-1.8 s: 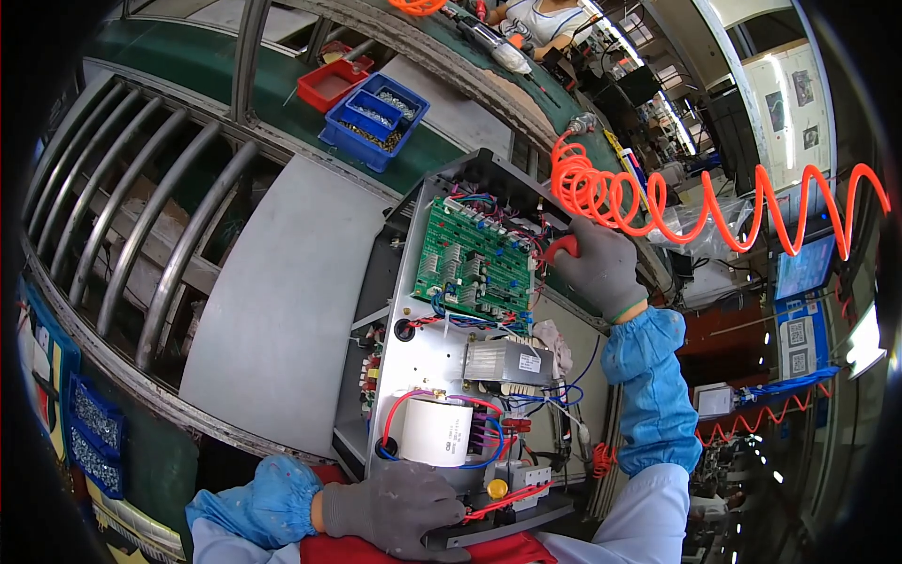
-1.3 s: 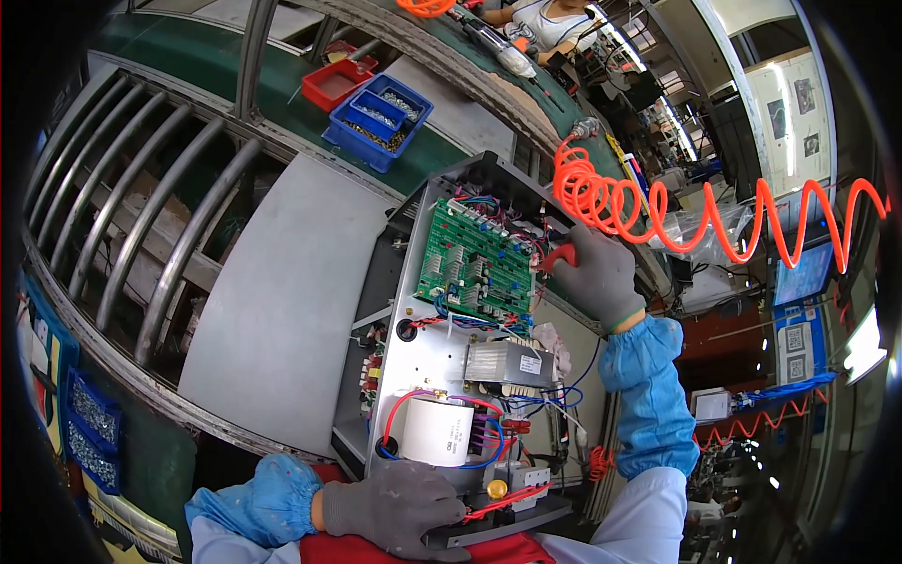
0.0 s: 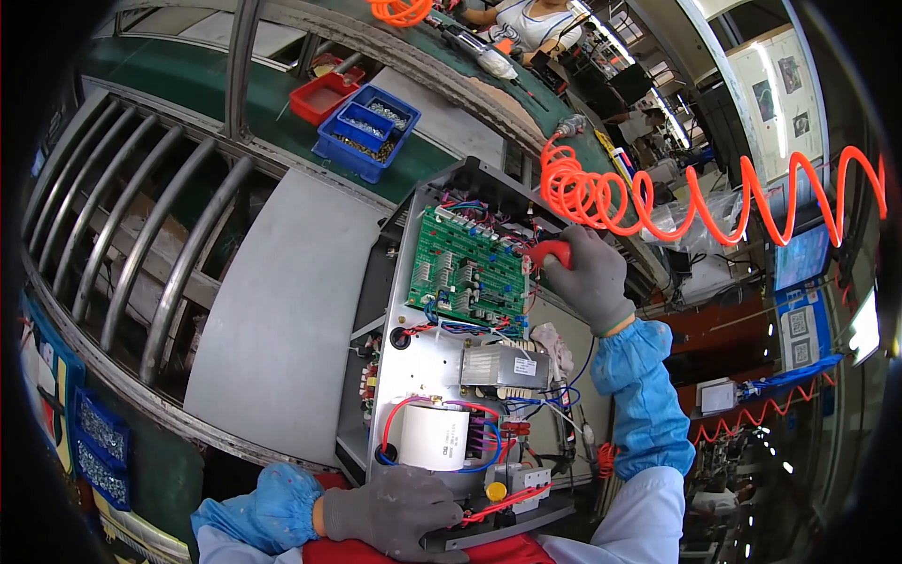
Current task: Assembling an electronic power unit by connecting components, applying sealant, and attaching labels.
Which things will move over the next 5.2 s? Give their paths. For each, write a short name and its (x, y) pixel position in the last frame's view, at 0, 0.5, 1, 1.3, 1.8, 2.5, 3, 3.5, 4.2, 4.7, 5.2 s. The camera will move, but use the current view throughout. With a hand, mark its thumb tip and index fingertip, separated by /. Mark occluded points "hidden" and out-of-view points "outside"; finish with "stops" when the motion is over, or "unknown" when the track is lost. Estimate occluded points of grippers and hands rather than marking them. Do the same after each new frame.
red squeeze bottle of sealant: (552, 251) (543, 239) (542, 243) (542, 246) (546, 257) (545, 252) (542, 251) (530, 247) (525, 250) (521, 249) (516, 248)
right hand: (552, 256)/(564, 240) (544, 242)/(556, 233) (493, 254)/(490, 240) (539, 253)/(546, 235) (546, 262)/(559, 245) (548, 256)/(559, 242) (543, 256)/(552, 236) (531, 251)/(543, 236) (526, 256)/(537, 240) (520, 254)/(531, 236) (516, 254)/(527, 234)

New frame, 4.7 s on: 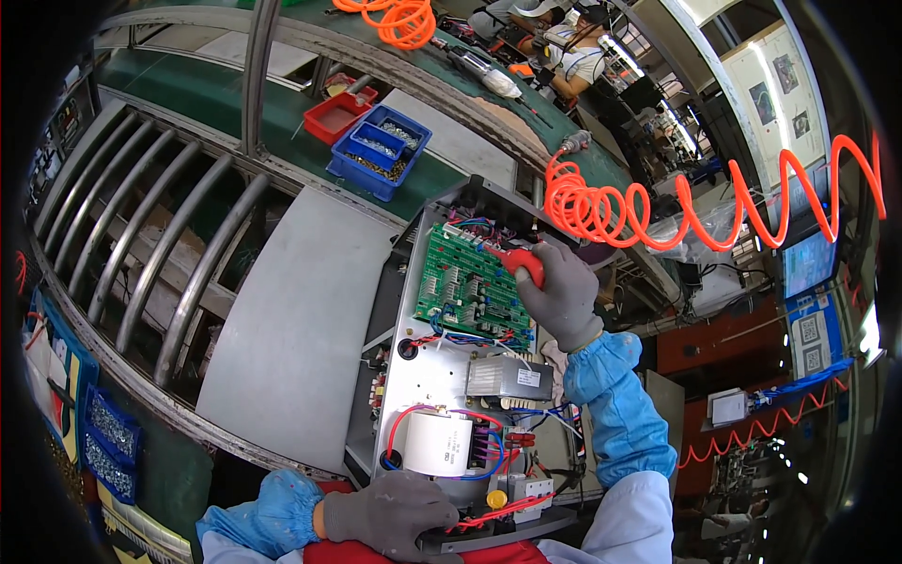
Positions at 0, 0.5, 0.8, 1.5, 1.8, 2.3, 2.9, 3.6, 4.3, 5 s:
red squeeze bottle of sealant: (524, 264) (519, 262) (513, 260) (499, 256) (500, 257) (498, 257) (498, 256) (490, 253) (494, 256) (487, 247)
right hand: (524, 269)/(534, 251) (519, 269)/(529, 249) (515, 265)/(524, 248) (502, 264)/(510, 244) (503, 265)/(510, 246) (500, 264)/(507, 245) (500, 264)/(509, 245) (490, 262)/(501, 241) (497, 261)/(507, 243) (487, 256)/(498, 234)

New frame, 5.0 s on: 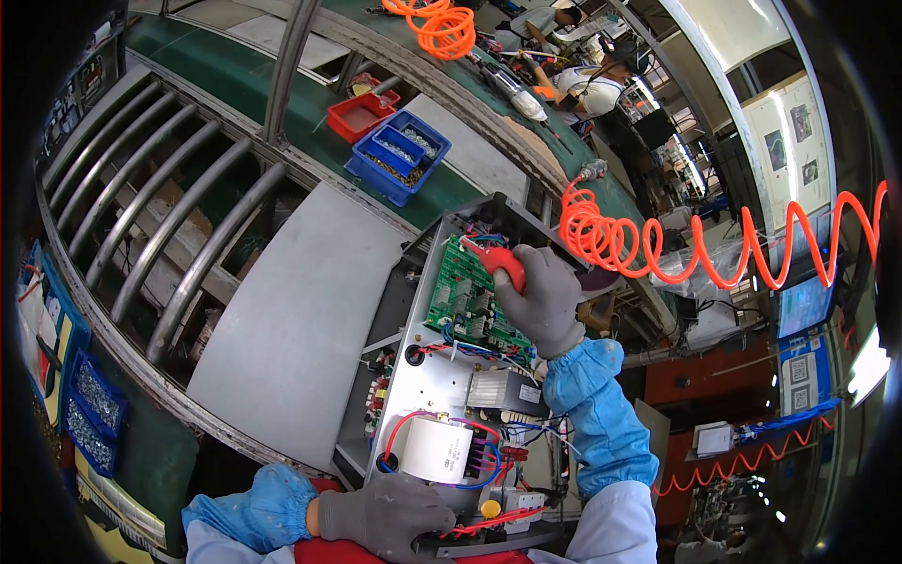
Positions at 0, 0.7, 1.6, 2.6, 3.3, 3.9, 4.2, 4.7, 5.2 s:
red squeeze bottle of sealant: (503, 264) (506, 267) (598, 382) (570, 378) (562, 373) (592, 400) (553, 376) (537, 372) (538, 371)
left hand: outside/(442, 533) outside/(442, 535) (481, 364)/(484, 349) (468, 367)/(475, 363) (480, 351)/(486, 339) (494, 340)/(493, 330) (497, 339)/(494, 332) (497, 342)/(497, 332) (492, 348)/(496, 335)
right hand: (502, 272)/(515, 252) (508, 275)/(521, 254) (601, 390)/(618, 371) (571, 387)/(584, 369) (561, 385)/(572, 365) (594, 411)/(613, 388) (556, 387)/(567, 369) (539, 385)/(550, 372) (544, 384)/(554, 370)

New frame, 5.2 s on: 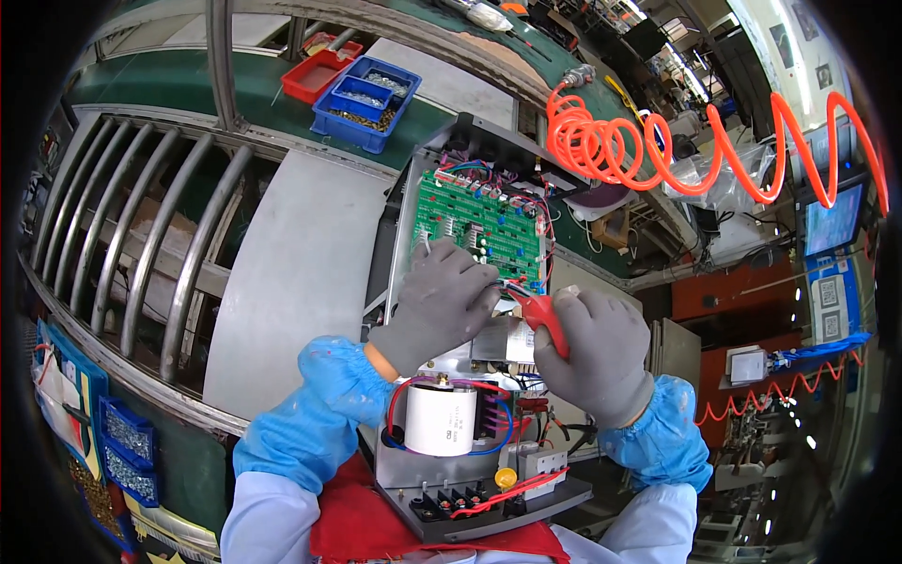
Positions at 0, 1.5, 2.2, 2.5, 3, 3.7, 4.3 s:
red squeeze bottle of sealant: (541, 316) (503, 335) (502, 337) (496, 338) (496, 337) (514, 366) (456, 328)
left hand: (489, 291)/(490, 276) (426, 308)/(424, 282) (426, 312)/(429, 290) (426, 312)/(428, 288) (426, 315)/(428, 290) (433, 329)/(434, 298) (437, 337)/(437, 293)
right hand: (550, 329)/(559, 312) (512, 357)/(522, 331) (511, 360)/(521, 333) (500, 359)/(510, 336) (499, 360)/(505, 333) (526, 399)/(546, 369) (468, 360)/(462, 331)

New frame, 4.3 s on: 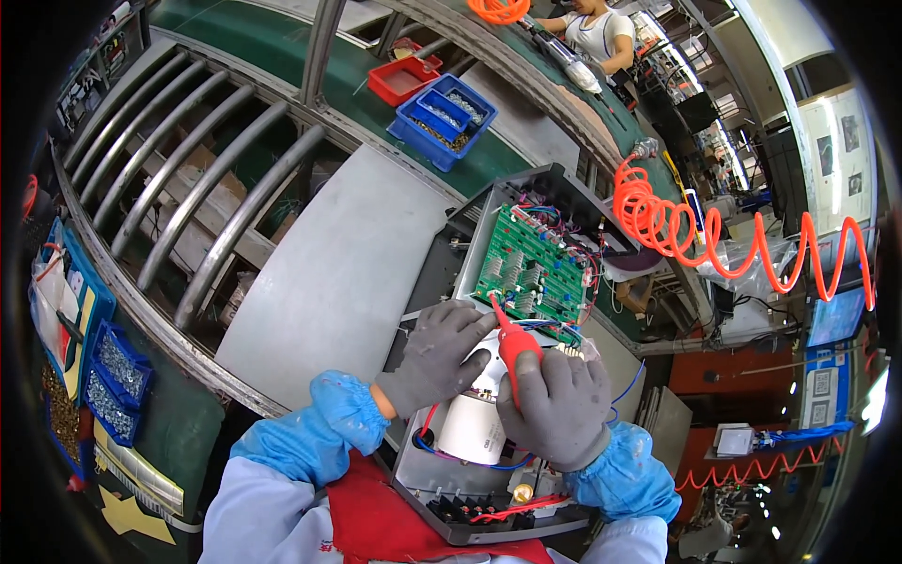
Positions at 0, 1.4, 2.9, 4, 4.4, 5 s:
red squeeze bottle of sealant: (517, 350) (496, 346) (604, 484) (425, 482) (335, 432) (325, 407)
open power unit chassis with green circuit board: (510, 354) (510, 354) (467, 349) (423, 301) stops
left hand: (483, 356)/(494, 316) (488, 365)/(497, 315) (512, 154)/(523, 145) (429, 507)/(424, 483) (332, 436)/(334, 446) (322, 406)/(323, 417)
right hand: (519, 380)/(525, 353) (482, 392)/(471, 365) (607, 506)/(632, 500) (449, 491)/(446, 471) (342, 442)/(339, 449) (335, 411)/(331, 422)

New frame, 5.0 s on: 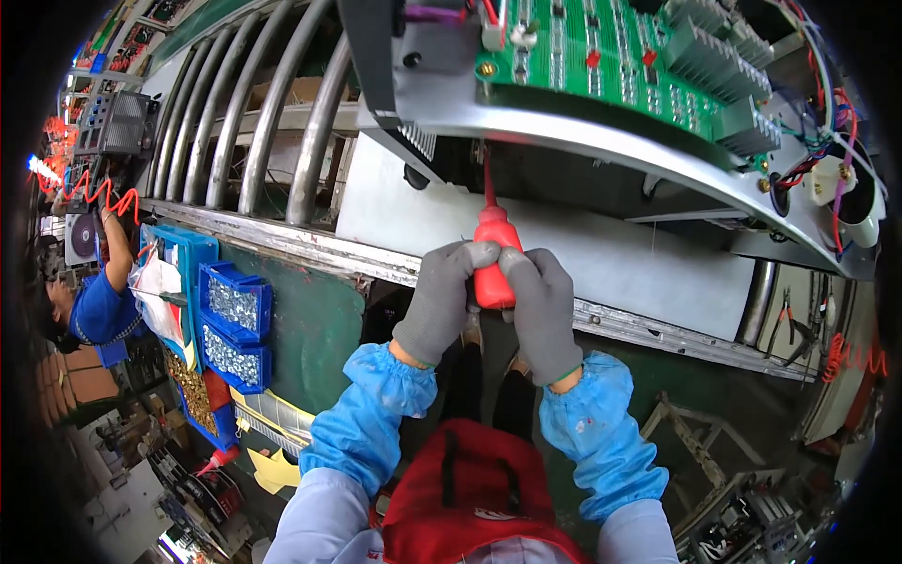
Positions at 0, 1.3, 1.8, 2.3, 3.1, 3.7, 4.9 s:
red squeeze bottle of sealant: (495, 251) (594, 276) (610, 260) (672, 371) (717, 331) (724, 333) (731, 328)
left hand: (487, 246)/(495, 268) (590, 268)/(589, 284) (608, 251)/(604, 267) (673, 377)/(668, 359) (728, 327)/(710, 329) (737, 331)/(722, 325) (748, 331)/(724, 328)
right hand: (511, 252)/(509, 275) (608, 286)/(599, 296) (629, 261)/(617, 276) (671, 389)/(666, 373) (736, 333)/(714, 336) (740, 339)/(720, 334) (741, 339)/(724, 335)

